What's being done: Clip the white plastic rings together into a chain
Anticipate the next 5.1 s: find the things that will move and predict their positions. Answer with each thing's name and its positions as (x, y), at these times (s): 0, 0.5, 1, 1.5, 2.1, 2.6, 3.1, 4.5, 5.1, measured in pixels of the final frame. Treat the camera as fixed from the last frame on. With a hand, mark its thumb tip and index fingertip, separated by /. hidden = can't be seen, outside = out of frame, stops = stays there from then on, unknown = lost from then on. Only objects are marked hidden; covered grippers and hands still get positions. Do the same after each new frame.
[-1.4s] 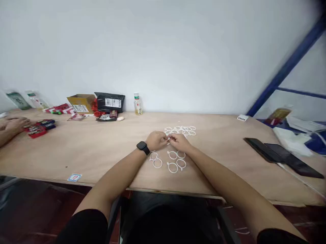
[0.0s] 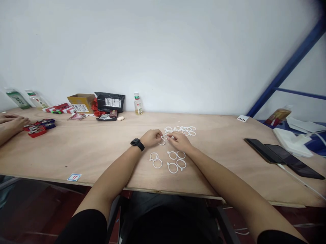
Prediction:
white plastic ring: (162, 141) (167, 142) (167, 141) (173, 137) hidden hidden hidden hidden hidden
white plastic ring: (173, 155) (173, 155) (173, 155) (173, 155) (167, 149) (167, 140) (166, 140) hidden hidden
white plastic ring: (181, 155) (181, 155) (181, 155) (181, 155) (181, 155) (181, 155) (181, 155) (168, 140) (168, 140)
left hand: (161, 139)/(162, 138) (167, 138)/(167, 137) (165, 140)/(166, 140) (171, 147)/(173, 144) (165, 147)/(165, 146) (166, 140)/(169, 139) (165, 140)/(168, 139) (170, 143)/(168, 140) (168, 139)/(167, 140)
right hand: (169, 138)/(166, 136) (168, 139)/(165, 139) (167, 141)/(166, 142) (175, 134)/(175, 130) (168, 143)/(168, 142) (169, 141)/(169, 141) (168, 141)/(169, 142) (170, 138)/(170, 138) (173, 139)/(168, 137)

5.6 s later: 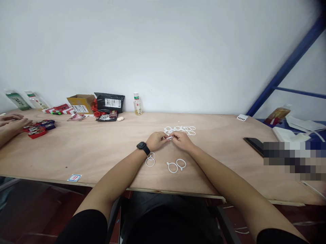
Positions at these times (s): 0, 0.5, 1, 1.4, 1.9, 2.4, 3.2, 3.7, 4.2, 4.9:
white plastic ring: (173, 167) (173, 167) (170, 163) (167, 151) (165, 149) (165, 149) (165, 149) (165, 149) (166, 149) (168, 144)
white plastic ring: (181, 163) (181, 163) (181, 163) (179, 167) (169, 154) (168, 138) (168, 136) (167, 139) (173, 136) hidden
white plastic ring: (150, 161) (150, 161) (155, 155) (160, 149) (158, 152) stops
left hand: (170, 140)/(169, 139) (153, 155)/(159, 145) (158, 157)/(160, 148) (161, 149)/(164, 146) (163, 143)/(165, 146) (164, 135)/(169, 134) (167, 136)/(169, 132) (163, 136)/(167, 137) (163, 147)/(164, 146) (168, 142)/(169, 142)
right hand: (173, 137)/(168, 137) (170, 139)/(169, 138) (174, 167)/(172, 158) (173, 163)/(168, 151) (169, 153)/(168, 154) (170, 138)/(170, 140) (168, 136)/(169, 138) (166, 139)/(167, 140) (174, 134)/(174, 133) (171, 140)/(168, 142)

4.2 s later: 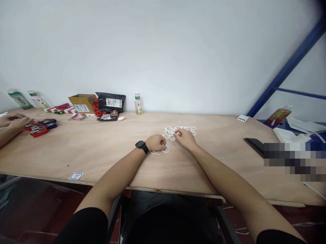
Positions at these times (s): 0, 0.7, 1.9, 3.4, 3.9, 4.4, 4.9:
white plastic ring: (154, 151) (154, 151) (154, 151) (154, 151) (154, 151) (158, 146) (163, 138)
white plastic ring: (158, 152) (158, 152) (164, 142) (164, 138) (172, 134) hidden hidden
left hand: (163, 146)/(164, 146) (168, 141)/(169, 142) (167, 139)/(165, 139) (162, 135)/(165, 135) (159, 128)/(160, 124) (160, 128)/(161, 127) (163, 133)/(165, 133)
right hand: (174, 134)/(174, 133) (171, 140)/(168, 142) (167, 139)/(165, 139) (167, 138)/(166, 140) (174, 132)/(176, 131) (161, 149)/(159, 151) (165, 141)/(164, 143)

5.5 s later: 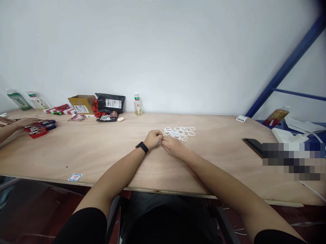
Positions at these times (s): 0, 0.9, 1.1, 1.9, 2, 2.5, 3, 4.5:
pile of white plastic rings: (178, 133) (175, 134) (173, 138) (170, 148) (170, 147) (169, 153) (171, 154) (171, 154)
left hand: (160, 137)/(163, 138) (173, 142)/(170, 128) (174, 143)/(171, 130) (167, 134)/(165, 131) (168, 134)/(167, 130) (171, 141)/(172, 135) (170, 136)/(171, 132) (171, 136)/(170, 137)

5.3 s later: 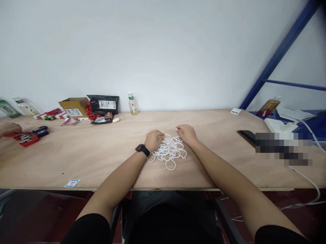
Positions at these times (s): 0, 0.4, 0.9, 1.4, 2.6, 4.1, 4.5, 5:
white plastic ring: hidden (167, 138) (168, 139) (168, 134) (188, 130) stops
white plastic ring: hidden hidden hidden hidden (180, 143) (170, 136) (182, 129) (188, 132)
right hand: (178, 130)/(175, 129) (171, 138)/(166, 137) (172, 139)/(172, 140) (168, 134)/(167, 133) (185, 142)/(179, 142) (169, 133)/(170, 134) (182, 130)/(180, 129) (172, 141)/(171, 142)

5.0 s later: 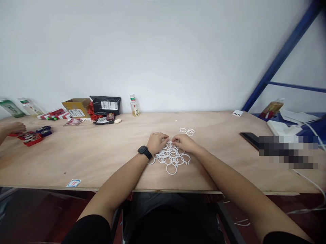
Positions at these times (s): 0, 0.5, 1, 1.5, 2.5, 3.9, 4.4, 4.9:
white plastic ring: (171, 143) (170, 136) (171, 136) (182, 131) (186, 132) (186, 132) (186, 132) hidden
white plastic ring: hidden hidden hidden hidden hidden (164, 145) (168, 140) (170, 139)
left hand: (169, 139)/(169, 138) (169, 136)/(170, 137) (170, 137)/(170, 137) (168, 137)/(169, 136) (169, 137)/(171, 136) (164, 142)/(164, 143) (170, 140)/(169, 138) (170, 137)/(170, 137)
right hand: (174, 142)/(172, 143) (170, 136)/(170, 134) (170, 136)/(171, 136) (182, 132)/(180, 131) (171, 137)/(169, 137) (179, 134)/(177, 133) (170, 137)/(170, 138) (171, 136)/(170, 136)

